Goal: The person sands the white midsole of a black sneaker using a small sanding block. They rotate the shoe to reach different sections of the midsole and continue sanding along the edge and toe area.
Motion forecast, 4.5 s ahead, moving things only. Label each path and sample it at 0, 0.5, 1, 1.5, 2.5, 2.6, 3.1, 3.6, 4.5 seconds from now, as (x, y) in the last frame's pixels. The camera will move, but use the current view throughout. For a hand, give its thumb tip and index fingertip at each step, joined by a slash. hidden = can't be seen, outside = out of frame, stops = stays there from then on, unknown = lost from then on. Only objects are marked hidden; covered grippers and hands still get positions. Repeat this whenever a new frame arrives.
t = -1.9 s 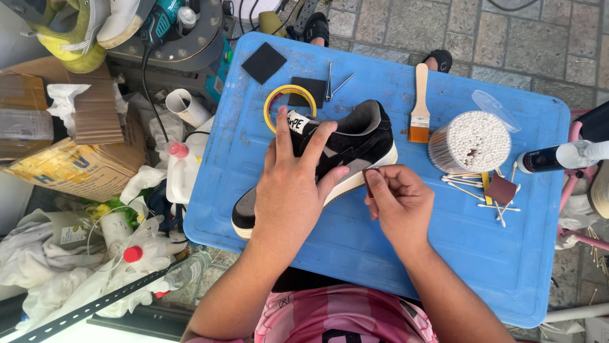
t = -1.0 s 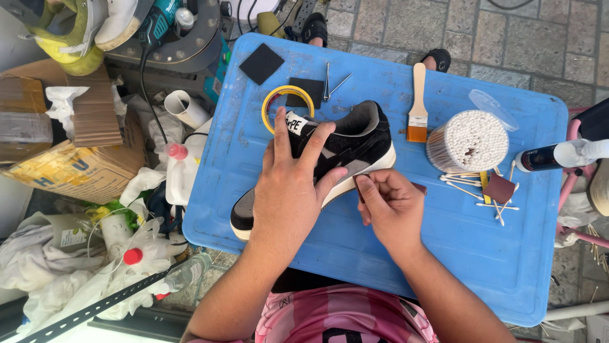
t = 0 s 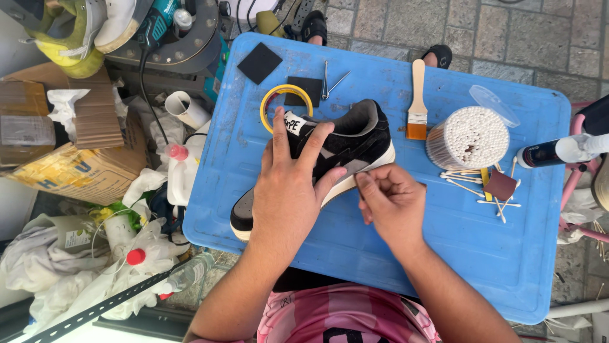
small reddish-brown sanding block: (359, 180) (358, 179) (366, 176) (367, 174) (379, 167) (379, 167) (376, 167) (370, 168) (368, 169)
left hand: (345, 174)/(329, 122) (345, 174)/(330, 124) (346, 175)/(330, 125) (346, 176)/(330, 123) (348, 166)/(292, 103) stops
right hand: (364, 175)/(365, 181) (363, 176)/(363, 182) (367, 173)/(367, 180) (372, 174)/(372, 179) (382, 170)/(379, 172) (382, 169)/(379, 171) (378, 169)/(375, 171) (373, 171)/(367, 174) (368, 171)/(364, 175)

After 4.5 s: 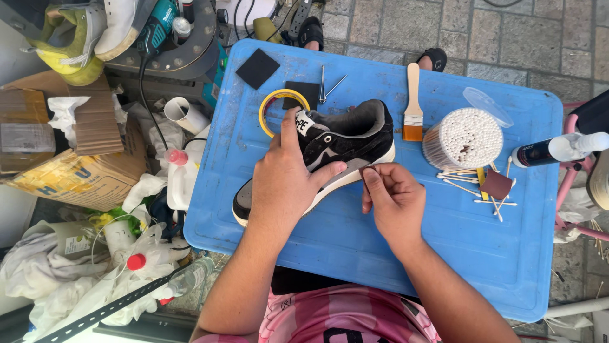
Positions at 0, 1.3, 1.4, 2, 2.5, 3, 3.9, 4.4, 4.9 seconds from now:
small reddish-brown sanding block: (366, 171) (354, 175) (362, 172) (382, 165) (375, 166) (368, 163) (364, 161) (371, 153) (374, 149)
left hand: (346, 168)/(289, 107) (346, 166)/(292, 106) (348, 166)/(292, 105) (345, 166)/(290, 106) (347, 164)/(291, 105) (338, 151)/(282, 96) (324, 156)/(305, 105) (327, 156)/(319, 100) (327, 156)/(325, 101)
right hand: (367, 173)/(363, 177) (356, 177)/(356, 182) (365, 174)/(364, 176) (384, 166)/(381, 169) (377, 167)/(374, 172) (369, 171)/(369, 163) (360, 179)/(363, 160) (366, 172)/(368, 149) (368, 162)/(368, 147)

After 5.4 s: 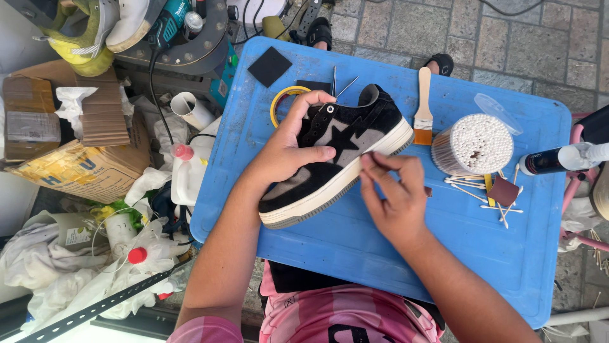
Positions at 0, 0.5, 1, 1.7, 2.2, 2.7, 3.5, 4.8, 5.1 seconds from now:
black sneaker with white midsole: (336, 156) (336, 158) (338, 157) (338, 159) (337, 158) (337, 149) (343, 153) (349, 155) (349, 156)
small reddish-brown sanding block: (369, 159) (365, 169) (379, 155) (376, 158) (368, 160) (376, 158) (369, 169) (369, 177) (368, 177)
left hand: (333, 156)/(331, 100) (333, 158)/(332, 102) (335, 158)/(335, 102) (334, 160)/(335, 105) (333, 159)/(331, 103) (335, 149)/(322, 95) (347, 167)/(338, 96) (353, 171)/(358, 112) (353, 172)/(359, 113)
right hand: (362, 173)/(365, 156) (355, 182)/(356, 167) (368, 168)/(370, 155) (370, 176)/(367, 157) (366, 176)/(362, 159) (378, 173)/(378, 161) (374, 183)/(375, 170) stops

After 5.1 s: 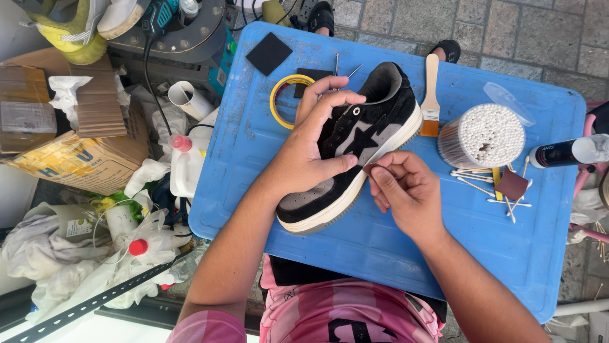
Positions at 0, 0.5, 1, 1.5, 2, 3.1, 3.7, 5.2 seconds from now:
black sneaker with white midsole: (351, 148) (351, 148) (352, 149) (353, 148) (352, 146) (351, 146) (350, 146) (356, 122)
small reddish-brown sanding block: (370, 170) (368, 171) (366, 176) (359, 184) (359, 183) (361, 180) (354, 188) (368, 167)
left hand: (356, 164)/(362, 103) (355, 164)/(362, 102) (356, 165)/(364, 105) (355, 163)/(362, 104) (356, 162)/(362, 102) (355, 163)/(361, 103) (353, 160)/(358, 100) (369, 155)/(362, 69)
right hand: (380, 172)/(377, 166) (377, 175)/(374, 168) (375, 181)/(374, 176) (368, 190)/(369, 184) (367, 189)/(369, 183) (368, 187)/(372, 181) (364, 188)/(367, 181) (364, 176)/(363, 172)

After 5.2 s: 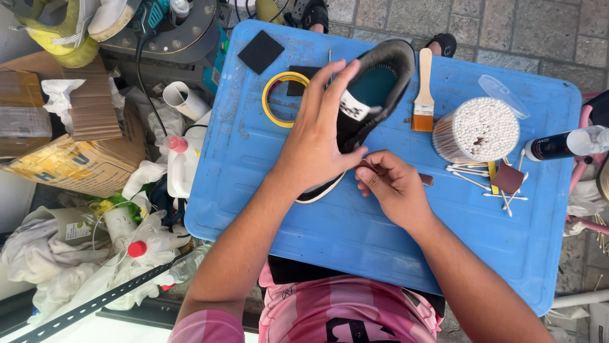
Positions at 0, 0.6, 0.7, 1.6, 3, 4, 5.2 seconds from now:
small reddish-brown sanding block: (364, 164) (355, 165) (356, 161) (358, 157) (345, 169) (342, 173) (342, 173)
left hand: (365, 152)/(355, 66) (351, 144)/(327, 62) (351, 145)/(326, 65) (353, 142)/(325, 62) (351, 143)/(329, 64) stops
right hand: (361, 173)/(360, 169) (359, 169)/(355, 171) (360, 164)/(357, 167) (360, 161)/(354, 161) (347, 170)/(346, 173) (346, 173)/(346, 177) (346, 176)/(344, 178)

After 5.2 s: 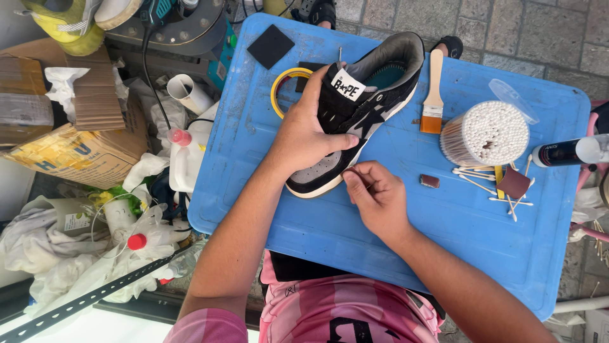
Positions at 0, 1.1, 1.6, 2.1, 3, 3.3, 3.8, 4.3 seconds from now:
black sneaker with white midsole: (355, 114) (354, 112) (286, 66) (278, 75) (340, 97) stops
small reddish-brown sanding block: (346, 172) (351, 169) (366, 165) (359, 161) (348, 153) (353, 150) (343, 160) (340, 161)
yellow tape roll: (297, 94) (297, 94) (304, 107) (311, 120) (339, 173) stops
small worn reddish-brown sanding block: hidden (380, 131) (363, 160) (345, 188) (341, 218) stops
left hand: (357, 143)/(337, 64) (355, 140)/(330, 63) (292, 103)/(236, 33) (294, 104)/(240, 29) (345, 128)/(312, 53) stops
right hand: (350, 175)/(348, 177) (354, 171)/(352, 174) (362, 167)/(367, 167) (327, 161)/(331, 155) (349, 159)/(344, 163) (353, 156)/(355, 154) (341, 164)/(345, 165) (338, 163)/(345, 167)

